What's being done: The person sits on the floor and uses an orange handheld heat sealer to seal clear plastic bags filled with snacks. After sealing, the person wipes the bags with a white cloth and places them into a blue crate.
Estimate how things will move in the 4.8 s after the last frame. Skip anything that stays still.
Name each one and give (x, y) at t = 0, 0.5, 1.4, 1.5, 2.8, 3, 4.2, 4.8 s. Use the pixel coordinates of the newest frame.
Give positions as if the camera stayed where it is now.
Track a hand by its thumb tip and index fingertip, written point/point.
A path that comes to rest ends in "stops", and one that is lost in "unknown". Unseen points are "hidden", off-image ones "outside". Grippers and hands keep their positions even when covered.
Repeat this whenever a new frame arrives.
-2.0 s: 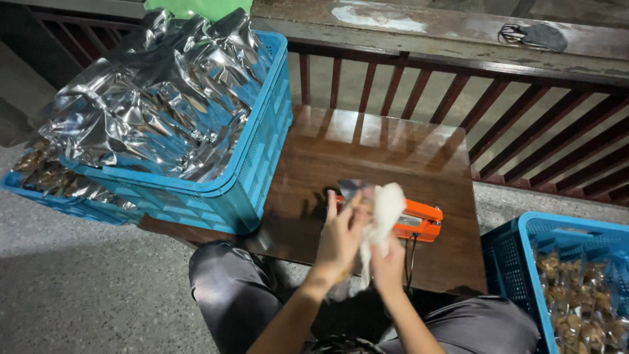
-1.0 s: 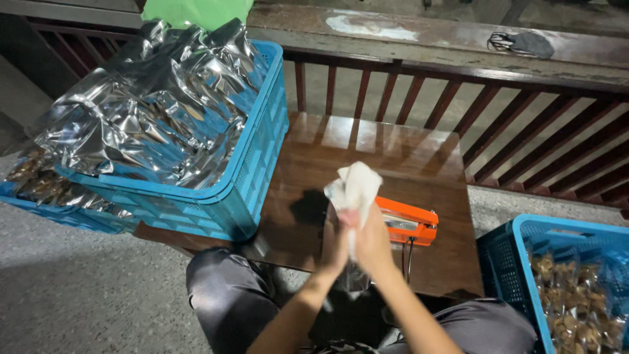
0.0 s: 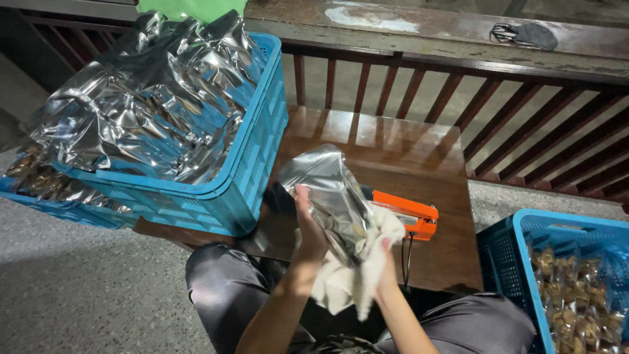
white cloth: (356, 267) (346, 237) (377, 246) (383, 246) (470, 198) (468, 193) (315, 176) (285, 202)
clear foil-backed snack bag: (332, 202) (329, 198) (337, 212) (341, 219) (441, 181) (435, 179) (430, 180) (430, 180)
clear foil-backed snack bag: hidden hidden hidden hidden hidden hidden (77, 138) (176, 133)
left hand: (298, 187)/(318, 173) (299, 191)/(340, 186) (297, 182)/(344, 177) (305, 184)/(349, 179) (296, 158)/(299, 153) (308, 151)/(310, 146) (47, 144)/(49, 148) (118, 115)/(116, 120)
right hand: (381, 238)/(364, 229) (329, 268)/(326, 236) (383, 224)/(371, 221) (387, 218)/(383, 211) (477, 180)/(470, 172) (469, 180)/(460, 169) (311, 167)/(305, 153) (322, 196)/(317, 196)

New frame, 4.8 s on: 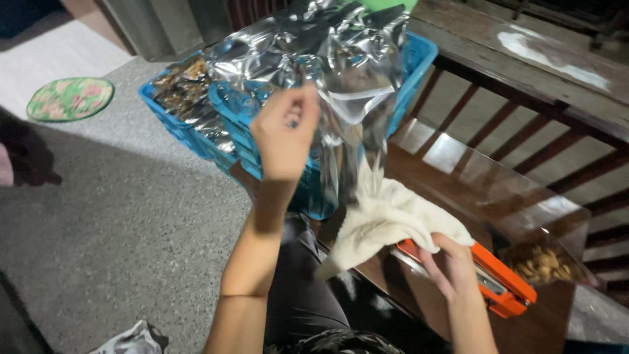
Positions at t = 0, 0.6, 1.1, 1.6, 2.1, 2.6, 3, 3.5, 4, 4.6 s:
white cloth: (388, 221) (436, 238) (457, 269) (458, 314) (448, 316) (465, 305) (460, 266) (460, 245) (486, 249) (488, 236)
clear foil-backed snack bag: (354, 128) (417, 215) (401, 284) (415, 301) (407, 304) (410, 304) (407, 303) (429, 295) (445, 245) (443, 235)
left hand: (316, 94)/(311, 96) (434, 249)/(430, 241) (411, 218)/(419, 222) (424, 243)/(424, 248) (439, 241)/(436, 238) (441, 253)/(436, 254) (436, 256)/(437, 243) (440, 248)/(445, 243) (478, 194)/(475, 196) (474, 196)/(483, 202)
right hand: (432, 234)/(424, 231) (410, 249)/(410, 237) (444, 257)/(442, 248) (456, 282)/(456, 262) (450, 281)/(449, 268) (456, 288)/(458, 276) (438, 293)/(453, 276) (461, 272)/(457, 247) (512, 252)/(495, 217) (504, 241)/(501, 225)

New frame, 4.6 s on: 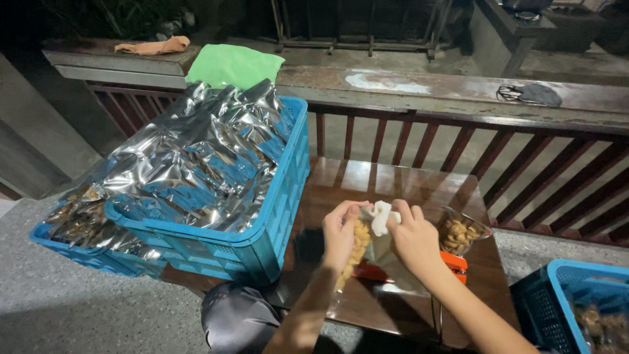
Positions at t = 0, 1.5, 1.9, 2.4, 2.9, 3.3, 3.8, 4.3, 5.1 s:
white cloth: (385, 231) (371, 271) (405, 274) (381, 269) (383, 239) (383, 276) (393, 272) (401, 291) (384, 248)
clear foil-backed snack bag: (354, 246) (346, 281) (369, 268) (367, 228) (364, 258) (354, 223) (357, 215) (371, 228) (366, 251)
left hand: (358, 205)/(368, 207) (358, 218)/(358, 225) (341, 207)/(353, 214) (369, 237)/(365, 229) (379, 254)/(372, 234) (341, 226)/(353, 216) (340, 212)/(353, 203) (349, 216)/(337, 206) (379, 243)/(377, 223)
right hand: (397, 230)/(389, 218) (382, 250)/(382, 236) (390, 255)/(383, 245) (383, 270)/(379, 256) (378, 228)/(390, 209) (362, 263)/(378, 236) (373, 259)/(385, 238) (395, 276)/(400, 260) (382, 235)/(399, 211)

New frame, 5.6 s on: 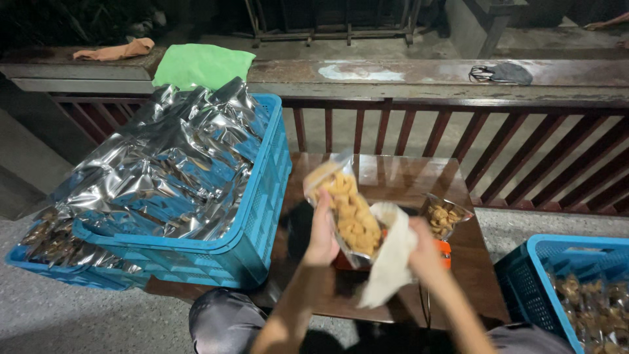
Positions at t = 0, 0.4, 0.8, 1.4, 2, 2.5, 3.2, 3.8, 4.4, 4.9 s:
white cloth: (390, 254) (458, 210) (432, 226) (393, 208) (308, 224) (306, 233) (333, 230) (380, 248) (390, 256) (397, 253)
clear foil-backed snack bag: (346, 209) (388, 194) (402, 202) stops
clear foil-backed snack bag: hidden hidden hidden hidden hidden (182, 159) (207, 126) (329, 239) (337, 256) (336, 263)
left hand: (324, 191)/(341, 181) (407, 170)/(405, 162) (398, 187)/(404, 185) (392, 179)/(392, 183) (296, 200)/(304, 187) (193, 156)/(176, 160) (219, 147)/(205, 146) (337, 207)/(321, 181) (357, 202)/(357, 199) (341, 207)/(335, 205)
right hand: (396, 244)/(400, 220) (427, 171)/(436, 141) (421, 192)/(425, 194) (404, 192)/(408, 182) (318, 229)/(315, 202) (343, 201)/(318, 197) (330, 203)/(312, 194) (375, 220)/(364, 207) (379, 232)/(370, 218) (382, 231)/(374, 212)

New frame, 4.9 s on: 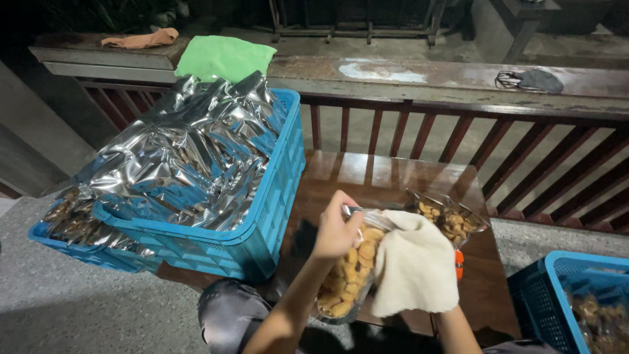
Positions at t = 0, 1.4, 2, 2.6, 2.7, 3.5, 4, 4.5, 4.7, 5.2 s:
white cloth: (415, 264) (356, 259) (359, 261) (366, 252) (367, 255) (371, 258) (396, 240) (357, 249) (358, 227) (356, 245)
clear foil-backed snack bag: (351, 267) (342, 249) (334, 254) (335, 275) (334, 277) (334, 270) (360, 249) (340, 223) (342, 232) (328, 212)
left hand: (360, 212)/(354, 209) (340, 208)/(349, 210) (336, 207)/(337, 211) (344, 220)/(350, 216) (343, 226)/(351, 219) (336, 214)/(341, 213) (351, 187)/(340, 187) (322, 211)/(339, 197) (331, 234)/(351, 212) (306, 203)/(343, 202)
right hand: (400, 240)/(394, 219) (374, 248)/(368, 221) (376, 234)/(374, 221) (364, 216)/(359, 188) (352, 228)/(360, 192) (378, 251)/(372, 234) (388, 232)/(379, 223) (346, 282)/(360, 231) (355, 255)/(359, 207) (344, 285)/(345, 241)

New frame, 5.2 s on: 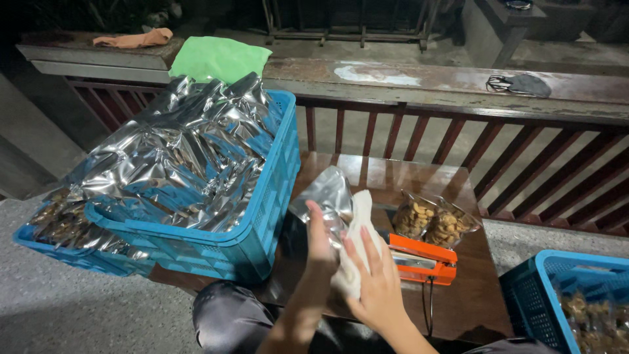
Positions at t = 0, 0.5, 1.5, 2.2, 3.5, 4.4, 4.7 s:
white cloth: (356, 244) (392, 259) (380, 202) (447, 238) (405, 224) (328, 245) (334, 234)
clear foil-backed snack bag: (327, 211) (346, 219) (368, 265) (380, 204) hidden (367, 209) (367, 209)
left hand: (306, 202)/(342, 201) (292, 207)/(325, 188) (350, 226)/(360, 205) (375, 199)/(381, 176) (401, 209)/(396, 210) (140, 167)/(107, 164) (130, 167)/(115, 172)
right hand: (345, 284)/(345, 240) (396, 263)/(396, 239) (370, 217)/(375, 187) (438, 213)/(450, 163) (423, 195)/(426, 182) (348, 197)/(322, 199) (334, 195)/(314, 195)

